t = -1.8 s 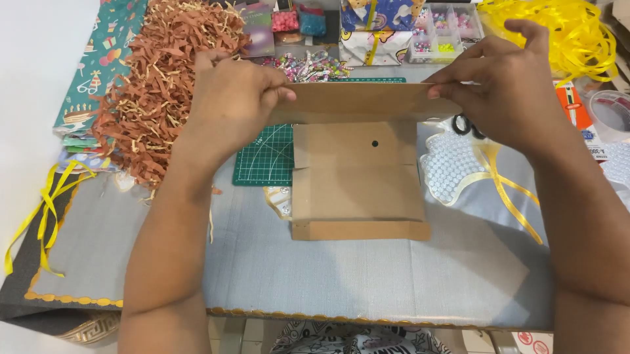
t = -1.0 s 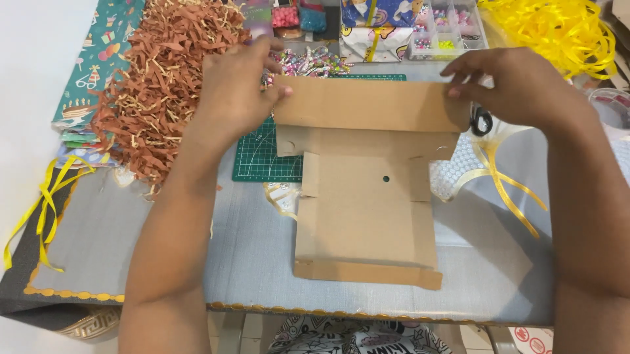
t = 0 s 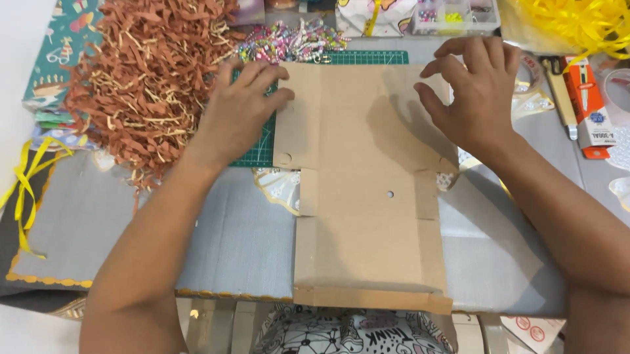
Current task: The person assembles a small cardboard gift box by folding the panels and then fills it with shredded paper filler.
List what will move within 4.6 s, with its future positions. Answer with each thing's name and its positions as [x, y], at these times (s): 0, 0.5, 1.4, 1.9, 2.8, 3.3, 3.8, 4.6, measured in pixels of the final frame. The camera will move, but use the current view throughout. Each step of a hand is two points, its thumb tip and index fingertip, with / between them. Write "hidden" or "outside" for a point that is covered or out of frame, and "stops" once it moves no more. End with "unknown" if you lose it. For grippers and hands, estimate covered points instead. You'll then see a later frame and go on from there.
brown cardboard gift box: [367, 182] [374, 190] [364, 159] [367, 151] [391, 123] [390, 121] [392, 119] [383, 113]
left hand: [275, 98]/[286, 95] [290, 107]/[298, 113] [313, 204]/[304, 210] [318, 293]/[327, 215] [358, 171]/[354, 178] [337, 162]/[332, 167] [318, 169]/[356, 157] [349, 169]/[350, 167]
right hand: [422, 79]/[431, 74] [430, 205]/[449, 200] [425, 80]/[432, 86] [405, 245]/[379, 182] [381, 177]/[392, 168] [410, 195]/[424, 131] [423, 149]/[418, 151] [404, 144]/[395, 149]

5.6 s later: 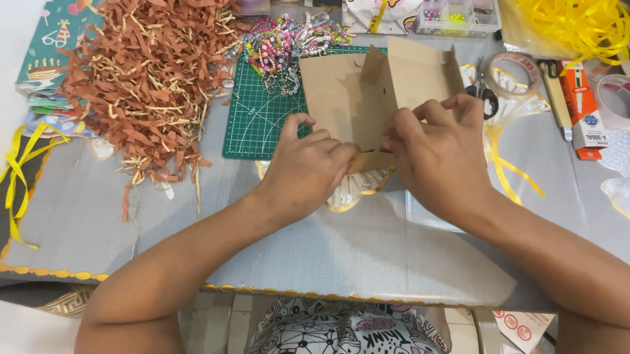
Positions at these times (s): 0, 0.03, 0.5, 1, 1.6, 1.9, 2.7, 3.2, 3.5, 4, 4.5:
brown cardboard gift box: [379, 103] [380, 103] [381, 105] [382, 110] [382, 112] [386, 114] [390, 115] stops
left hand: [350, 155]/[345, 160] [351, 155]/[347, 157] [351, 182]/[354, 156] [325, 163]/[351, 161] [348, 169]/[347, 172] [349, 167]/[341, 173] [351, 168]/[343, 174] [347, 164]/[339, 172] [348, 171]/[344, 178] stops
right hand: [392, 128]/[397, 131] [391, 131]/[393, 134] [393, 139]/[386, 154] [383, 163]/[365, 160] [359, 170]/[356, 179] [365, 172]/[369, 194] [358, 179]/[367, 197] [361, 178]/[365, 193] [361, 176]/[368, 194] [357, 169]/[364, 186] [357, 171]/[365, 179]

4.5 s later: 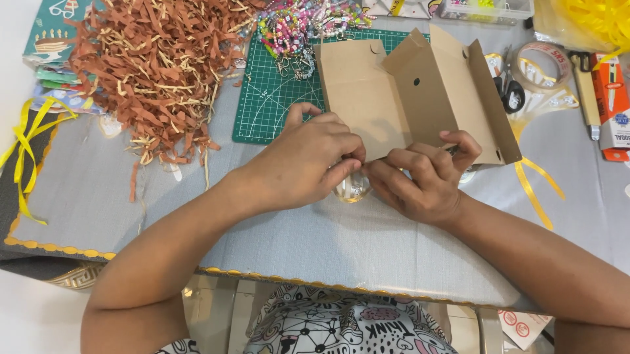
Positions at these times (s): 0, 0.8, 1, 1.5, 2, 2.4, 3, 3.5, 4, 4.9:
brown cardboard gift box: [409, 100] [407, 96] [404, 88] [391, 82] [386, 82] [383, 83] [378, 87] [381, 89] [380, 83] [383, 90]
left hand: [356, 163]/[352, 171] [337, 156]/[356, 136] [382, 163]/[389, 135] [391, 149]/[392, 139] [390, 132]/[390, 138] [381, 133]/[391, 134] [376, 136]/[376, 144] [379, 139]/[383, 147] [381, 138]/[389, 137] [390, 153]/[383, 130]
right hand: [369, 161]/[377, 169] [453, 173]/[457, 121] [446, 154]/[443, 129] [415, 127]/[418, 128] [406, 127]/[411, 133] [387, 134]/[398, 141] [395, 144]/[396, 164] [394, 160]/[406, 184] [401, 141]/[397, 155] [407, 130]/[389, 127]

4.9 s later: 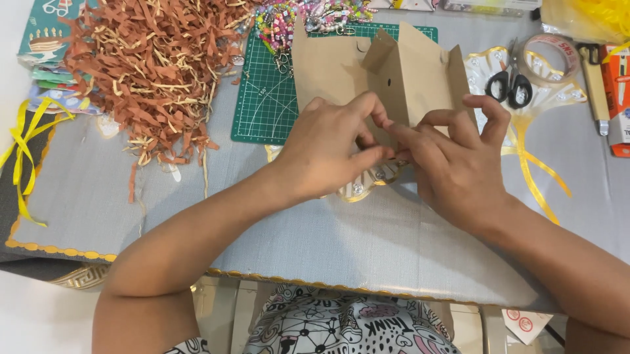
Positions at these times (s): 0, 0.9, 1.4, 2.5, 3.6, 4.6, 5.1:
brown cardboard gift box: [384, 88] [384, 112] [381, 98] [401, 74] [360, 92] [341, 81] [338, 78]
left hand: [391, 153]/[384, 129] [295, 91]/[343, 40] [307, 73]/[321, 78] [251, 75]/[292, 51] [331, 119]/[345, 126] [348, 104]/[345, 122] [368, 115]/[360, 115]
right hand: [408, 130]/[390, 126] [481, 70]/[476, 56] [431, 162]/[462, 169] [526, 68]/[502, 22] [393, 127]/[415, 124] [386, 170]/[390, 155] [399, 125]/[411, 145]

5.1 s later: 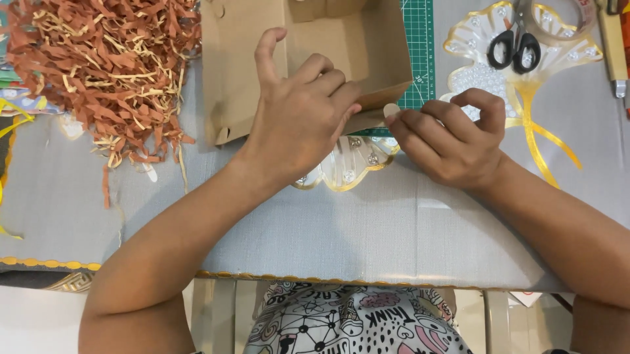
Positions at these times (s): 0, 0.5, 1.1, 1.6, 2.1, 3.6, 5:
brown cardboard gift box: [320, 54] [314, 48] [319, 50] [326, 49] [330, 48] [351, 49] [357, 69]
left hand: [357, 94]/[348, 95] [366, 97]/[381, 91] [373, 120]/[388, 117] [364, 127]/[396, 124] [385, 106]/[386, 114] [346, 148]/[339, 82] [363, 123]/[363, 124]
right hand: [391, 104]/[406, 126] [386, 148]/[386, 134] [383, 138]/[399, 156] [386, 140]/[392, 148] [405, 106]/[402, 115] [434, 63]/[443, 71] [380, 141]/[392, 158]

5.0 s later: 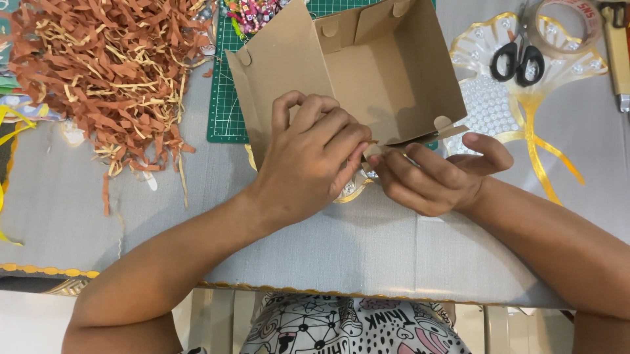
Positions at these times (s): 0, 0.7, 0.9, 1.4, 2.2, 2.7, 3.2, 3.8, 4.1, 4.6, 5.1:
brown cardboard gift box: [356, 84] [362, 81] [362, 78] [358, 74] [360, 84] [356, 90] [348, 79] [377, 107] [378, 89] [356, 99] [382, 113]
left hand: [362, 137]/[362, 139] [349, 138]/[364, 143] [359, 133]/[362, 128] [357, 130]/[359, 138] [369, 137]/[352, 153] [341, 143]/[334, 152] [313, 99]/[291, 138] [297, 73]/[325, 88] [291, 72]/[255, 18] [260, 47]/[285, 80] [316, 92]/[305, 98]
right hand: [379, 155]/[391, 172] [381, 159]/[379, 161] [365, 149]/[376, 150] [388, 155]/[385, 154] [369, 137]/[385, 136] [366, 165]/[380, 151] [464, 62]/[448, 25] [429, 91]/[440, 101] [443, 87]/[456, 97] [472, 52]/[451, 84] [434, 80]/[435, 83]

